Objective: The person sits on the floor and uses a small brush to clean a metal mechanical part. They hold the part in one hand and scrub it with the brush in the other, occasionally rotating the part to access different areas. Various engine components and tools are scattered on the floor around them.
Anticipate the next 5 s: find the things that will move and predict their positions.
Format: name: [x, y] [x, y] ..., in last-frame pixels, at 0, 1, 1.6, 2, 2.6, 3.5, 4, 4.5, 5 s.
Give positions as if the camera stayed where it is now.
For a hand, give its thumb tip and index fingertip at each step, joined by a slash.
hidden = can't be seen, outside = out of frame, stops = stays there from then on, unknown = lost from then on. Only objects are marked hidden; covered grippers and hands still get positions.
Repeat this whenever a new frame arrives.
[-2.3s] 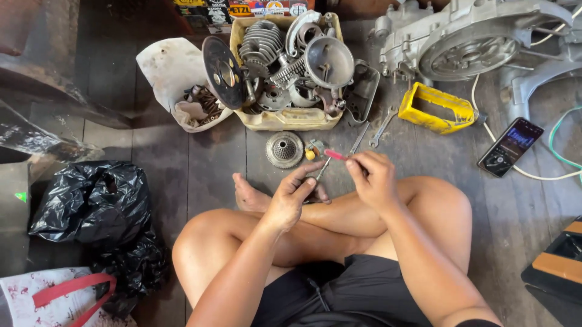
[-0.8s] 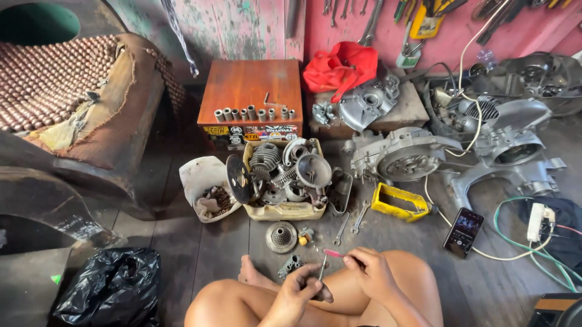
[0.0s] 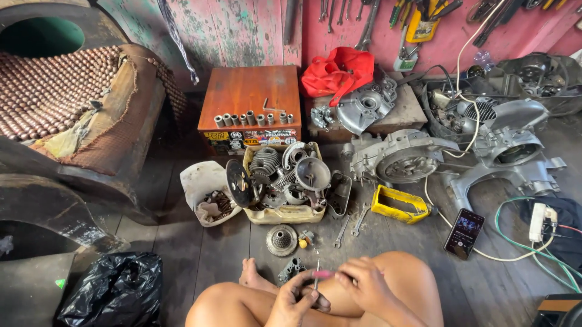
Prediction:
small pink brush: [328, 274] [314, 281] [316, 258] [313, 282] [313, 272] [314, 277] [317, 285] [314, 286] [313, 293]
metal part with thin rod: [316, 280] [308, 281] [303, 275] [303, 274] [302, 277] [302, 275] [306, 279] [307, 276] [308, 281]
left hand: [315, 294]/[323, 275] [307, 299]/[310, 272] [300, 289]/[303, 272] [302, 290]/[303, 268] [302, 292]/[307, 273] [301, 290]/[303, 268] [301, 299]/[305, 275] [304, 292]/[305, 272] [306, 296]/[308, 275]
right hand: [337, 276]/[340, 278] [324, 281]/[329, 281] [325, 261]/[329, 262] [323, 284]/[323, 284] [323, 274]/[327, 276] [321, 277]/[328, 279] [328, 289]/[335, 293] [325, 288]/[327, 286] [323, 294]/[326, 295]

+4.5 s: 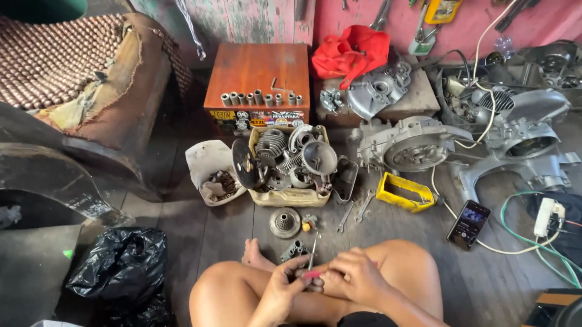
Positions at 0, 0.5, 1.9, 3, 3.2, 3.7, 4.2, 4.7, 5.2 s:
small pink brush: [317, 272] [316, 279] [317, 253] [323, 253] [319, 266] [320, 277] [312, 274] [314, 276] [321, 272]
metal part with thin rod: [311, 263] [312, 268] [299, 268] [302, 273] [301, 275] [303, 275] [304, 275] [305, 277] [308, 271]
left hand: [307, 278]/[309, 259] [309, 282]/[312, 262] [297, 281]/[300, 256] [300, 290]/[303, 265] [301, 289]/[304, 263] [302, 290]/[305, 264] [301, 289]/[303, 264] [302, 289]/[308, 267] [301, 283]/[311, 263]
right hand: [328, 275]/[331, 273] [326, 281]/[329, 281] [325, 255]/[330, 258] [332, 255]/[337, 258] [328, 266]/[333, 266] [325, 275]/[331, 275] [321, 273]/[327, 274] [324, 274]/[330, 276] [328, 271]/[334, 272]

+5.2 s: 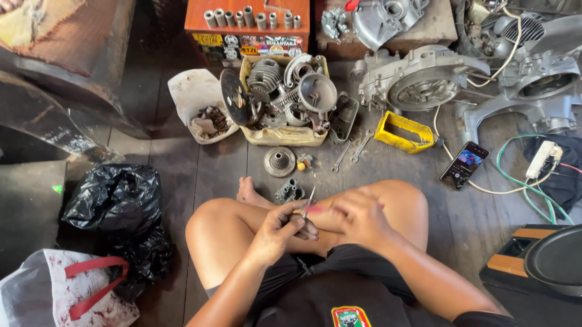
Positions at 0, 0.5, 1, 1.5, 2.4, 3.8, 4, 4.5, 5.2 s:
small pink brush: [320, 210] [316, 210] [311, 212] [313, 214] [318, 200] [313, 217] [319, 201] [319, 195] [318, 207]
metal part with thin rod: [306, 209] [306, 208] [301, 218] [299, 222] [302, 215] stops
left hand: [300, 220]/[310, 201] [300, 219]/[309, 202] [296, 227]/[304, 214] [296, 230]/[303, 215] [298, 224]/[306, 205] stops
right hand: [327, 209]/[333, 211] [325, 207]/[329, 210] [321, 213]/[322, 224] [319, 216]/[318, 226] [324, 200]/[322, 204] [321, 215]/[326, 217] [329, 203]/[331, 205] [328, 198]/[329, 201] [329, 209]/[335, 212]

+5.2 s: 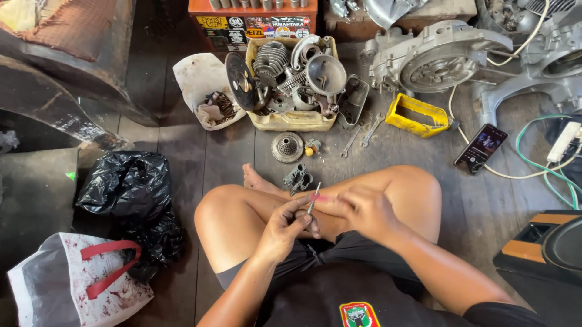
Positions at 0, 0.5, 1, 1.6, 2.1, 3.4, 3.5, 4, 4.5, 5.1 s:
small pink brush: [326, 199] [324, 203] [325, 208] [332, 195] [331, 193] [319, 208] [327, 193] [329, 187] [328, 189] [319, 214]
right hand: [337, 201]/[343, 204] [342, 210]/[342, 205] [339, 213]/[341, 211] [345, 203]/[347, 202] [345, 202]/[344, 197] [332, 212]/[334, 212] [344, 204]/[339, 198] [342, 196]/[342, 191] [341, 197]/[340, 193] [330, 217]/[330, 216]

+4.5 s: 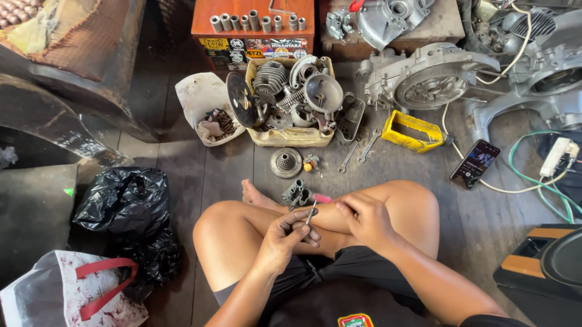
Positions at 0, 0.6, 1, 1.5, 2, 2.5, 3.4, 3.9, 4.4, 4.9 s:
small pink brush: [327, 200] [319, 225] [322, 202] [321, 203] [325, 204] [332, 199] [311, 155] [311, 155] [309, 161] [310, 163]
metal part with thin rod: [309, 219] [310, 217] [307, 214] [306, 214] [311, 215] [313, 213] [305, 154] [301, 160] stops
left hand: [308, 229]/[315, 212] [309, 229]/[316, 213] [303, 227]/[311, 211] [304, 226]/[308, 208] [308, 227]/[316, 210] [310, 224]/[317, 208] [302, 159]/[307, 150] [301, 163]/[303, 157] stops
right hand: [340, 208]/[339, 204] [329, 227]/[329, 226] [335, 209]/[335, 207] [332, 204]/[333, 209] [340, 214]/[338, 208] [340, 203]/[341, 208] [318, 159]/[322, 165] [317, 159]/[319, 165] [315, 164]/[318, 170] [315, 166]/[320, 173]

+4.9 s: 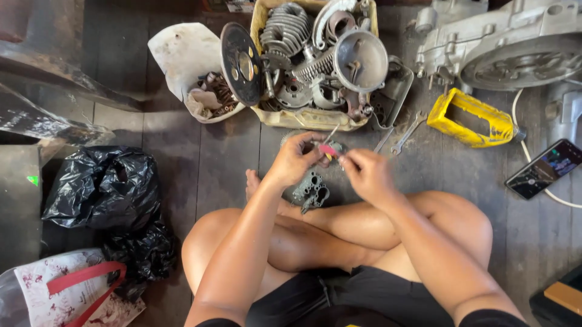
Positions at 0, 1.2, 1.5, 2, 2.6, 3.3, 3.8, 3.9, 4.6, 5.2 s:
small pink brush: [334, 153] [349, 135] [344, 141] [349, 141] [334, 155] [348, 134] [347, 138] [345, 141] [335, 149] [333, 154]
right hand: [341, 158]/[346, 167] [355, 144]/[359, 154] [353, 148]/[358, 161] [355, 149]/[359, 162] [341, 160]/[345, 170] [356, 142]/[359, 151] [354, 146]/[359, 157] [349, 152]/[356, 164] [342, 154]/[343, 160] [342, 159]/[342, 161]

